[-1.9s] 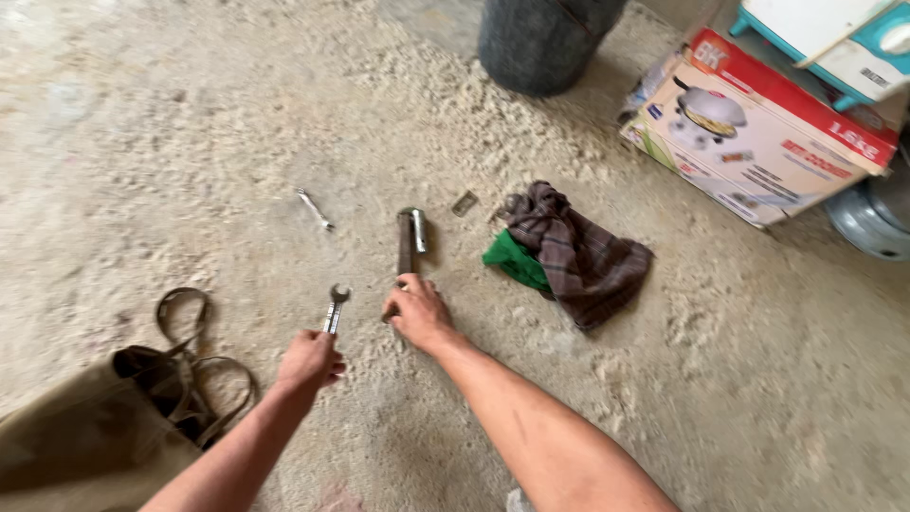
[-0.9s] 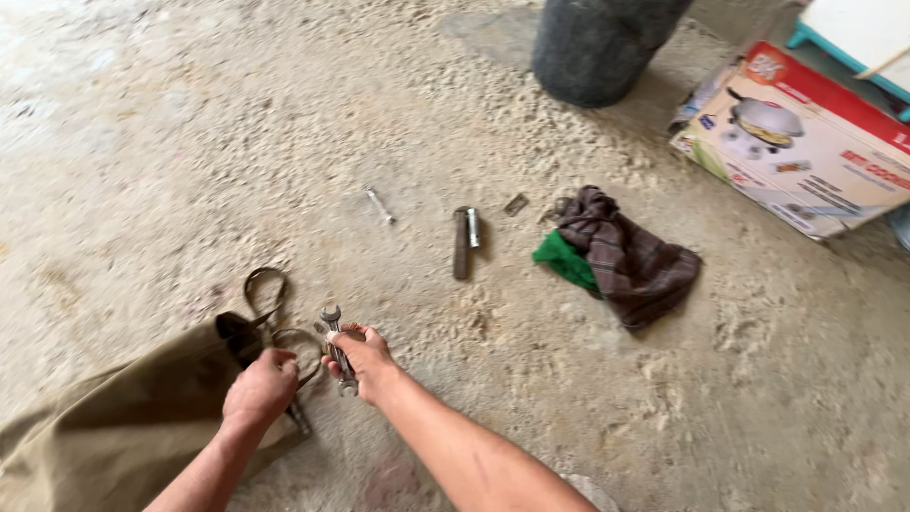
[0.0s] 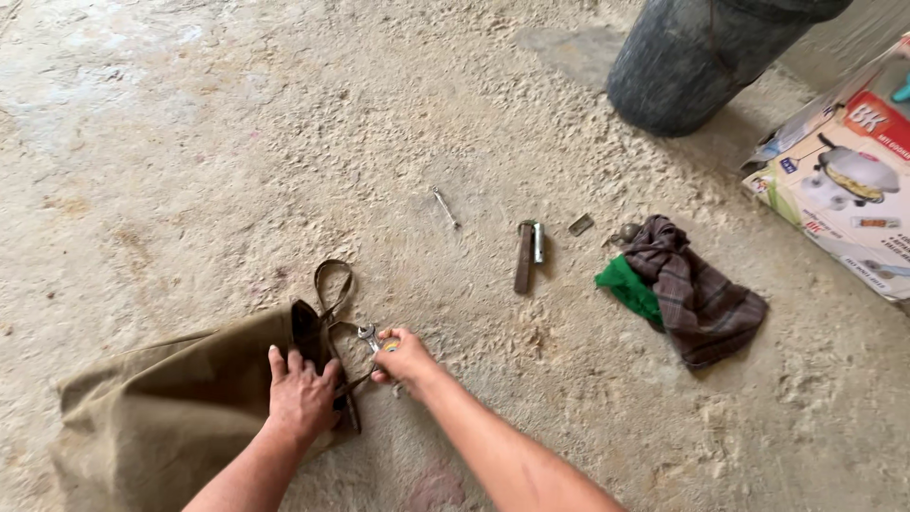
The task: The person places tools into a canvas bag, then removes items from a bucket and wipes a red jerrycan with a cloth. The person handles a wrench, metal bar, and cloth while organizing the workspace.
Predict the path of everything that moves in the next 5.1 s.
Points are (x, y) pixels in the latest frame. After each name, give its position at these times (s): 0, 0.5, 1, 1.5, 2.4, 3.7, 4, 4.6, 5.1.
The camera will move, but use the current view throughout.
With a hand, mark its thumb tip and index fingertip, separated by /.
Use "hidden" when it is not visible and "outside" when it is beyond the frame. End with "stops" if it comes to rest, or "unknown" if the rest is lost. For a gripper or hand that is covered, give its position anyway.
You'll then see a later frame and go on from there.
large open-end wrench: (380, 356) (349, 374) hidden hidden hidden hidden hidden hidden hidden
small round dark metal part: (390, 344) (370, 353) (377, 351) hidden hidden hidden hidden hidden hidden
flat dark metal bar: (523, 259) (523, 259) (523, 259) (523, 259) hidden (486, 283) (474, 285) (439, 302) (443, 300)
silver tubular socket: (539, 243) (539, 243) (539, 243) (539, 243) (540, 241) hidden hidden (422, 300) hidden
olive canvas bag: (192, 417) (184, 409) (186, 421) (195, 422) (197, 383) stops
left hand: (328, 413)/(328, 362) (294, 393)/(303, 376) (296, 374)/(274, 343) (297, 322)/(296, 305) (426, 316)/(413, 286) (481, 314)/(472, 270) (466, 306)/(459, 273) (409, 292)/(407, 265) (383, 321)/(424, 289)
right hand: (374, 357)/(382, 335) (361, 371)/(363, 350) (358, 367)/(369, 347) (330, 367)/(328, 350) (504, 266)/(523, 238) (502, 274)/(504, 268) (491, 289)/(489, 260) (439, 290)/(433, 270) (461, 255)/(461, 223)

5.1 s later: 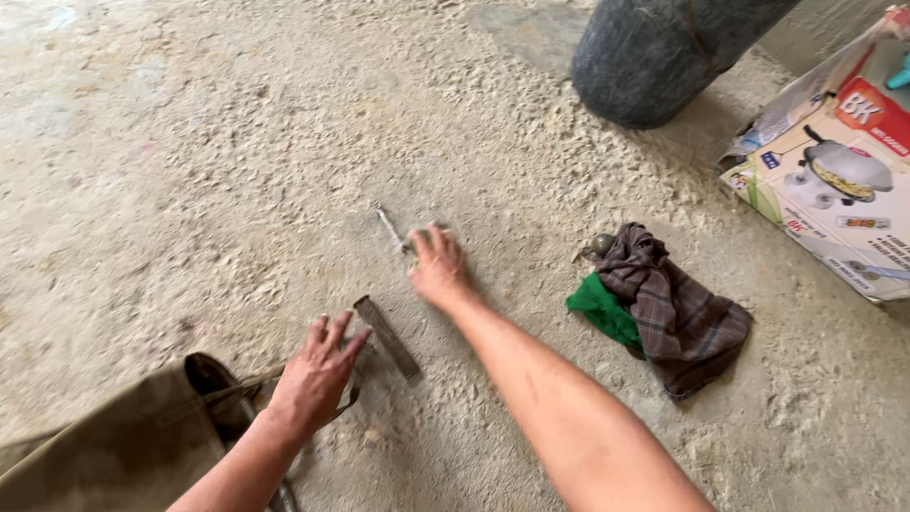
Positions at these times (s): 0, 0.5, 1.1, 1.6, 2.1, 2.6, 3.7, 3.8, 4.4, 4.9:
small silver wrench: (391, 229) (374, 247) (388, 269) (393, 287) (395, 308) (186, 473) outside outside (336, 447) (296, 432)
flat dark metal bar: (388, 337) (394, 350) (366, 357) (311, 336) (244, 299) outside (261, 456) (272, 464) (330, 479) (318, 462)
green washer disc: hidden hidden hidden hidden (385, 353) hidden outside outside hidden hidden
olive canvas bag: (121, 444) (121, 444) (121, 444) (121, 444) (121, 444) (121, 444) (121, 444) (121, 444) (89, 494) outside
left hand: (313, 371)/(364, 325) (356, 362)/(396, 330) (331, 358)/(329, 359) (333, 359)/(290, 370) (259, 289)/(253, 346) outside (270, 495)/(246, 474) (280, 509)/(252, 475) (257, 501)/(226, 457) (300, 486)/(276, 496)
right hand: (410, 273)/(408, 235) (378, 269)/(377, 219) (401, 285)/(386, 263) (416, 292)/(389, 277) (370, 303)/(388, 299) (192, 434)/(208, 369) (312, 425)/(300, 415) (308, 423)/(308, 416) (312, 415)/(317, 435) (298, 430)/(301, 438)

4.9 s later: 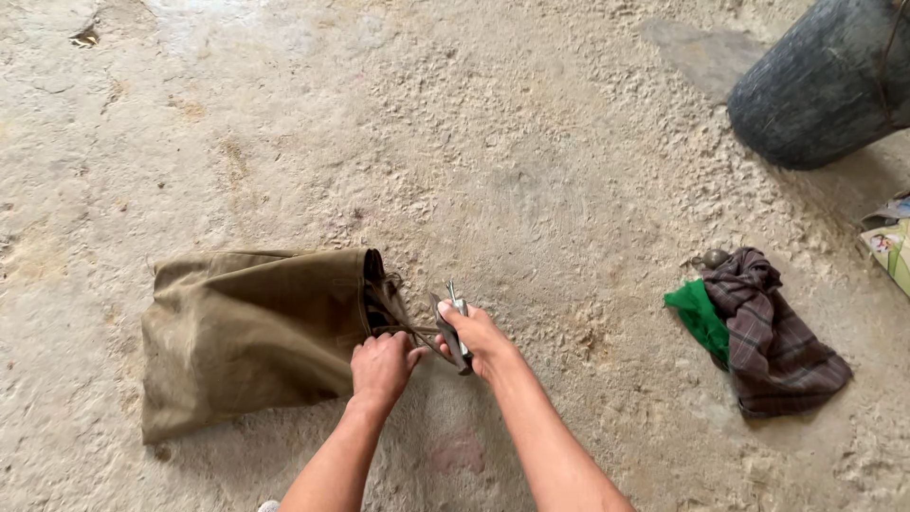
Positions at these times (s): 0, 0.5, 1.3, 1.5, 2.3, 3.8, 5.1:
small silver wrench: (454, 299) (423, 305) (489, 286) hidden hidden hidden hidden
flat dark metal bar: (449, 334) (443, 351) (490, 303) (461, 325) hidden hidden hidden
silver tubular socket: (464, 324) (443, 320) (506, 291) (463, 295) hidden hidden hidden
olive canvas bag: (256, 338) (253, 337) (265, 335) (258, 345) (236, 327) (256, 328) (475, 264)
left hand: (422, 353)/(402, 354) (396, 295)/(395, 275) (388, 362)/(357, 325) (392, 358)/(369, 328) (318, 249)/(321, 233) (313, 360)/(256, 332) (571, 258)/(554, 231)
right hand: (442, 307)/(439, 315) (421, 325)/(425, 329) (488, 293)/(484, 297) (449, 299)/(445, 307) (309, 271)/(303, 281) (352, 308)/(365, 306) (605, 239)/(593, 235)

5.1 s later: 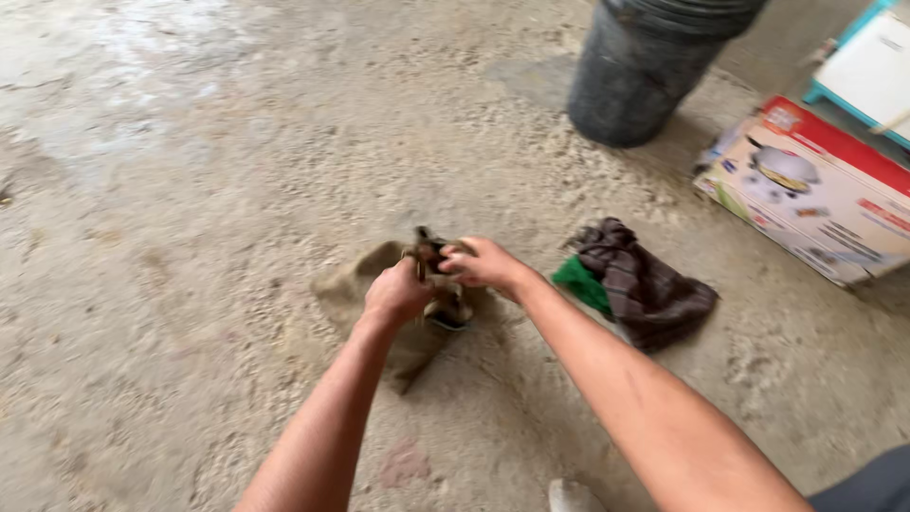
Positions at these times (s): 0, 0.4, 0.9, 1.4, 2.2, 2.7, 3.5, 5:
olive canvas bag: (398, 316) (409, 318) (428, 304) (403, 298) (381, 291) outside outside outside
left hand: (433, 280)/(419, 265) (443, 283)/(438, 283) (413, 254)/(423, 220) (403, 197)/(413, 212) (350, 156)/(358, 167) outside outside outside
right hand: (458, 256)/(451, 256) (449, 253)/(435, 255) (482, 211)/(475, 221) (411, 173)/(428, 149) (396, 237)/(396, 250) outside outside outside

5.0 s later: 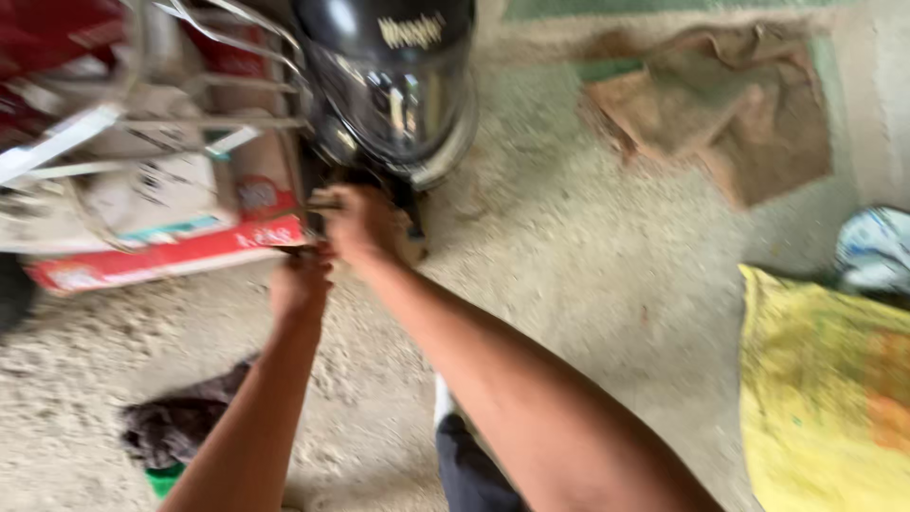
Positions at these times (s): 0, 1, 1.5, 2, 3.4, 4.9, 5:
olive canvas bag: (363, 220) (384, 252) stops
dark plastic bucket with contents: (11, 292) (11, 292) (11, 292) outside (23, 382) outside outside
left hand: (315, 241)/(332, 243) (207, 385)/(174, 365) outside outside outside outside outside
right hand: (329, 201)/(323, 192) (85, 428)/(64, 395) outside outside outside outside/(31, 483) outside/(33, 482)

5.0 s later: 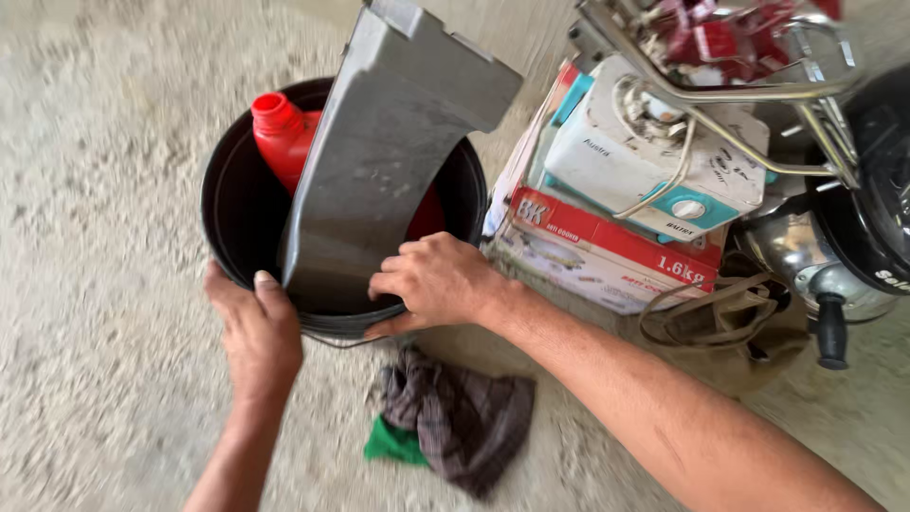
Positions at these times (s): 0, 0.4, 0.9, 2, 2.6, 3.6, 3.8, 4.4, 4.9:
dark plastic bucket with contents: (344, 213) (351, 282) (307, 350) (347, 409) stops
brown plaid cloth: (459, 420) (459, 420) (459, 420) outside outside outside outside outside outside
green cloth: (394, 442) (394, 442) (394, 442) outside outside outside outside outside outside
dark rusty washer: hidden hidden hidden outside outside (386, 475) (390, 491) (360, 511) hidden
round metal knob: hidden hidden hidden (404, 431) (404, 431) (404, 431) (404, 431) (378, 502) hidden
left hand: (265, 275)/(214, 262) (278, 342)/(219, 322) (239, 408)/(180, 409) outside/(329, 495) outside (386, 466)/(369, 441) (379, 479)/(371, 466) (354, 487)/(348, 481) outside
right hand: (372, 340)/(388, 289) (387, 408)/(397, 343) (382, 391)/(348, 378) outside/(324, 508) (393, 488)/(375, 465) (399, 439)/(392, 438) (414, 403)/(429, 381) (379, 478)/(375, 475) (366, 505)/(358, 466)

